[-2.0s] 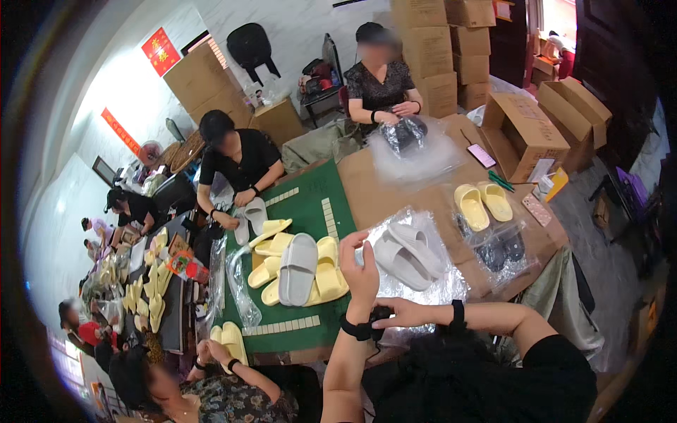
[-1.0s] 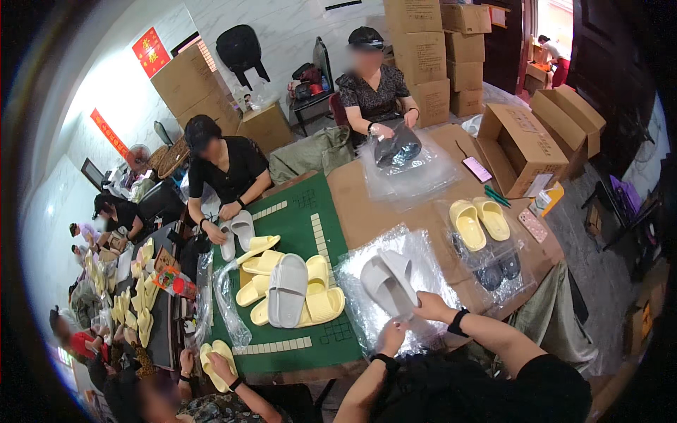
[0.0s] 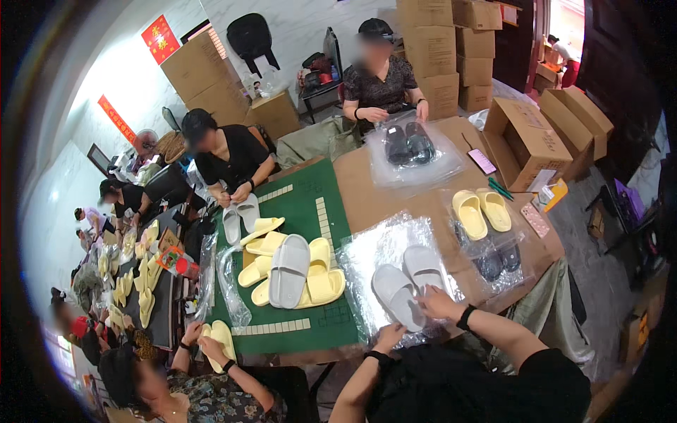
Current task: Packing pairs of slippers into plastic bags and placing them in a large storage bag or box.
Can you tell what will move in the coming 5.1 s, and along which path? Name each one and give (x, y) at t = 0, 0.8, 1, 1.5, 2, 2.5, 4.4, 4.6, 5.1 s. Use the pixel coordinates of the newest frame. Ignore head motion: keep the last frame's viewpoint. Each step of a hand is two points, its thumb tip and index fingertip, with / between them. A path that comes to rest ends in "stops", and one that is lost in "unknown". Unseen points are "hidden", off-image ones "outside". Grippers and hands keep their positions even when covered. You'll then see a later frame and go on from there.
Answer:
pair of light gray slippers: (409, 286) (419, 302) (444, 320) (443, 323) (454, 291) (422, 260) (426, 260) (467, 207) (466, 213)
clear plastic bag: hidden hidden hidden (398, 272) (402, 263) (411, 265) (427, 264) (472, 213) (472, 219)
left hand: (406, 327)/(401, 325) (392, 342)/(398, 332) (393, 334)/(398, 320) (399, 311)/(408, 294) (414, 315)/(426, 296) (432, 326)/(444, 310) (434, 315)/(442, 298) (421, 315)/(427, 303) (417, 321)/(423, 312)
right hand: (425, 312)/(419, 299) (440, 300)/(432, 292) (456, 319)/(449, 315) (453, 327)/(451, 325) (438, 314)/(438, 307) (421, 293)/(421, 280) (451, 260)/(450, 253) (490, 224)/(489, 217) (495, 243)/(492, 242)

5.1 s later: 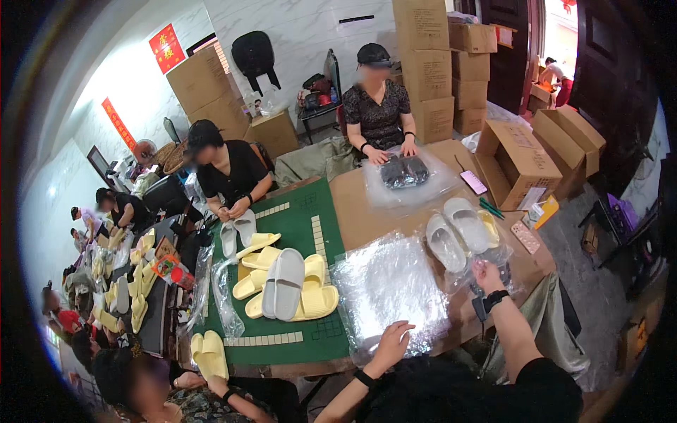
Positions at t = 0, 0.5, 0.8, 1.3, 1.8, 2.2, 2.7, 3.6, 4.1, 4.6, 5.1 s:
pair of light gray slippers: (284, 283) (284, 283) (284, 283) (286, 281) (284, 283) (281, 279) (340, 268) (397, 307) (398, 315) (410, 321) (400, 313)
left hand: (407, 335)/(413, 326) (388, 332)/(391, 323) (341, 315)/(337, 304) (294, 304)/(276, 288) (291, 306)/(278, 297) (282, 286)/(280, 285) (359, 301)/(352, 294) (369, 321)/(364, 316) (377, 324)/(384, 321) (372, 330)/(379, 329) (371, 326)/(376, 327)
right hand: (484, 261)/(481, 260) (468, 278)/(479, 264) (421, 352)/(414, 343) (421, 355)/(416, 347) (421, 356)/(417, 348) (417, 349)/(414, 342) (404, 313)/(398, 304) (411, 320)/(405, 313) (409, 325)/(403, 317) (432, 322)/(434, 312) (423, 320)/(425, 309)

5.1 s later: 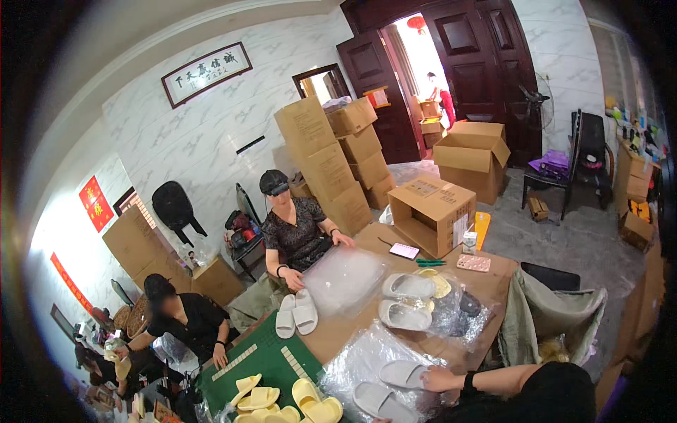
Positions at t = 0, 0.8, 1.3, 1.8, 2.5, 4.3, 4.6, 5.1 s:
pair of light gray slippers: (398, 389) (403, 388) (404, 384) (428, 403) (430, 391) (407, 351) (406, 364) (407, 375)
clear plastic bag: hidden hidden hidden (379, 373) (376, 384) (401, 352) (398, 361) (401, 374)
left hand: (382, 412)/(388, 410) (376, 412)/(379, 408) (377, 395)/(378, 388) (395, 408)/(383, 395) (396, 416)/(388, 392) outside outside unknown
right hand: (424, 382)/(421, 373) (405, 399)/(396, 392) (419, 392)/(410, 378) (438, 398)/(432, 396) (446, 386)/(439, 381) (430, 351)/(413, 340) (426, 358)/(407, 349) (428, 384)/(414, 374)

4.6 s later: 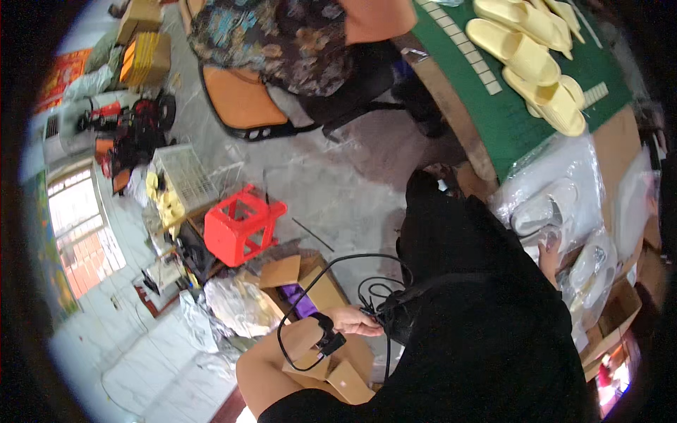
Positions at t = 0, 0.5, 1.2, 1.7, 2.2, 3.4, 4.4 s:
pair of light gray slippers: (544, 215) (542, 222) (547, 227) (563, 242) (563, 242) (554, 229) (624, 268)
clear plastic bag: (548, 204) (543, 212) (552, 220) (569, 236) (569, 236) (559, 224) (620, 263)
left hand: (377, 324)/(380, 326) (314, 175)/(313, 166) (498, 205)/(516, 191) (587, 166)/(589, 167) (568, 234)/(573, 237) (523, 190)/(534, 184) (641, 207)/(638, 205)
right hand: (541, 243)/(559, 230) (520, 235)/(537, 226) (511, 251)/(518, 248) (481, 209)/(475, 182) (440, 223)/(431, 205) (544, 249)/(539, 249) (635, 288)/(629, 289)

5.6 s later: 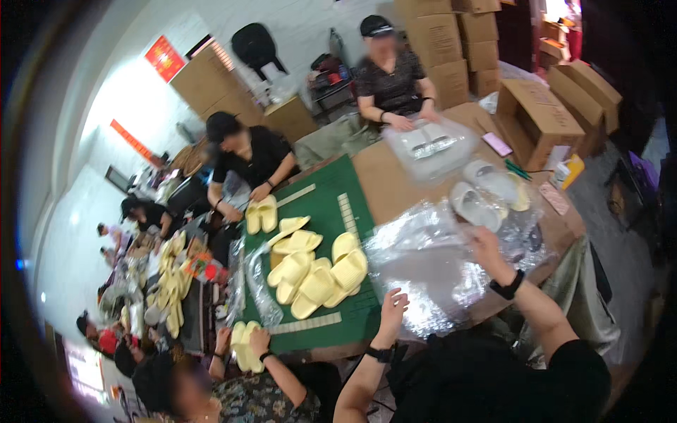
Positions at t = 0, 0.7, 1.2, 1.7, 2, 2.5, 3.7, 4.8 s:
pair of light gray slippers: (483, 195) (483, 195) (483, 195) (483, 195) (483, 195) (483, 195) (483, 195) (568, 311)
pair of light gray slippers: (439, 257) (445, 271) (481, 255) (526, 315) (600, 316) (572, 340) (556, 310) hidden
clear plastic bag: (490, 201) (490, 201) (490, 201) (490, 201) (490, 201) (490, 201) (490, 201) (579, 316)
clear plastic bag: (439, 257) (450, 273) (486, 260) (530, 320) (601, 327) (577, 345) (556, 310) hidden
pair of yellow slippers: (348, 263) (345, 260) (416, 241) (433, 253) stops
bagged pair of yellow slippers: (514, 196) (514, 196) (514, 196) (514, 196) (514, 196) (514, 196) (509, 198) (592, 329)
left hand: (404, 297)/(398, 290) (346, 265)/(333, 263) (422, 263)/(406, 249) (468, 313)/(469, 298) (518, 355)/(541, 338) (519, 343)/(522, 342) (514, 336)/(521, 332) (510, 336)/(508, 334)
right hand: (465, 247)/(461, 239) (472, 276)/(468, 271) (508, 270)/(506, 267) (552, 329)/(550, 324) (602, 363)/(606, 356) (591, 348)/(596, 340) (517, 212)/(530, 211) (612, 329)/(610, 321)

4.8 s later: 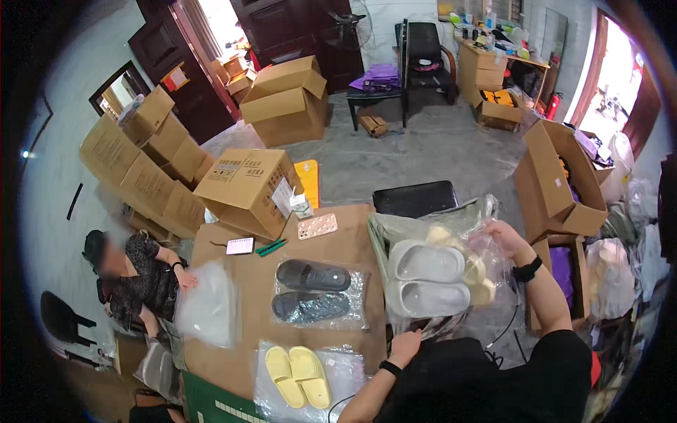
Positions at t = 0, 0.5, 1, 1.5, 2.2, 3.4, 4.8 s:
pair of light gray slippers: (428, 279) (441, 266) (435, 310) (425, 294) (418, 306) hidden hidden
clear plastic bag: (441, 277) (451, 263) (441, 304) (432, 290) (422, 302) hidden hidden
bagged pair of yellow slippers: (465, 264) (471, 243) (421, 292) (407, 273) (404, 278) hidden hidden
bagged pair of black slippers: (313, 292) (313, 292) (313, 292) (313, 292) (313, 292) (301, 297) (451, 264)
left hand: (419, 335)/(416, 335) (418, 338)/(416, 338) (421, 340)/(419, 339) (425, 340)/(420, 338) (436, 337)/(437, 332) (406, 327)/(400, 317) (402, 314)/(386, 301)
right hand: (484, 233)/(473, 233) (490, 215)/(483, 218) (437, 281)/(436, 286) (442, 263)/(445, 260) (430, 298)/(425, 291) (311, 303)/(315, 287) (422, 281)/(423, 277)

